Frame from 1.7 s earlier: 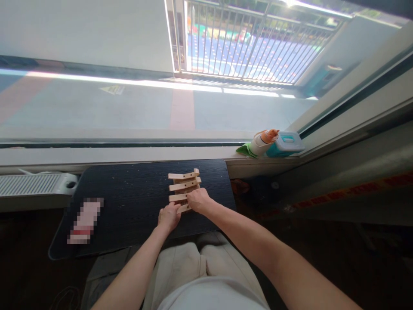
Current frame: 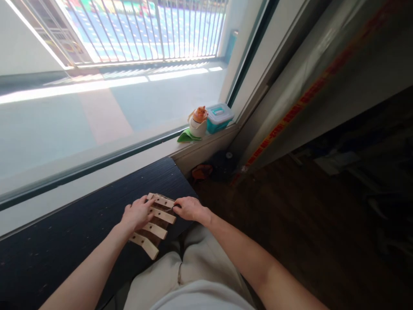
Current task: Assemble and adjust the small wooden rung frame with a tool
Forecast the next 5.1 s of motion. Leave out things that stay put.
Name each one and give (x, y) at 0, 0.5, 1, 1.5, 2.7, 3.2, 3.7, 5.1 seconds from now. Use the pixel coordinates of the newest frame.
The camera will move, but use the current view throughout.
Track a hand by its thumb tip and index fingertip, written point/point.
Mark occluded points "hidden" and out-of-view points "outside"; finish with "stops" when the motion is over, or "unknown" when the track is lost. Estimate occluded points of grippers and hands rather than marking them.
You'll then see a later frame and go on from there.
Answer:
small wooden rung frame: (153, 224) (153, 225) (148, 229) (148, 229) (152, 234) stops
left hand: (153, 213)/(156, 202) (143, 222)/(144, 214) (135, 220)/(136, 217) (138, 220)/(131, 204) (140, 219)/(147, 217) stops
right hand: (175, 208)/(174, 208) (167, 211)/(165, 211) (157, 200)/(158, 200) (162, 207)/(164, 205) (151, 206)/(154, 207) (149, 209)/(152, 210) (148, 212)/(150, 213) (146, 209)/(149, 210)

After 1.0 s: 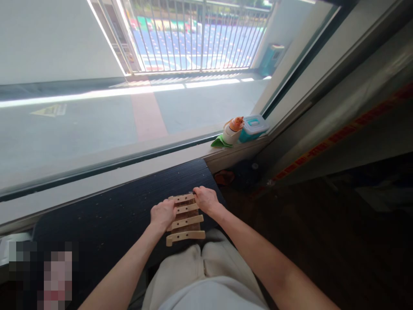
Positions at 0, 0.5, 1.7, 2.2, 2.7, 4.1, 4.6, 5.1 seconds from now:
small wooden rung frame: (185, 219) (183, 218) (186, 224) stops
left hand: (175, 207)/(174, 205) (177, 209)/(170, 194) (176, 208)/(181, 208) stops
right hand: (196, 194)/(195, 195) (199, 202)/(199, 201) (190, 199)/(191, 200) (188, 201)/(188, 202) (187, 203)/(187, 205) (185, 200)/(186, 202) (185, 196)/(186, 198) (185, 200)/(187, 201)

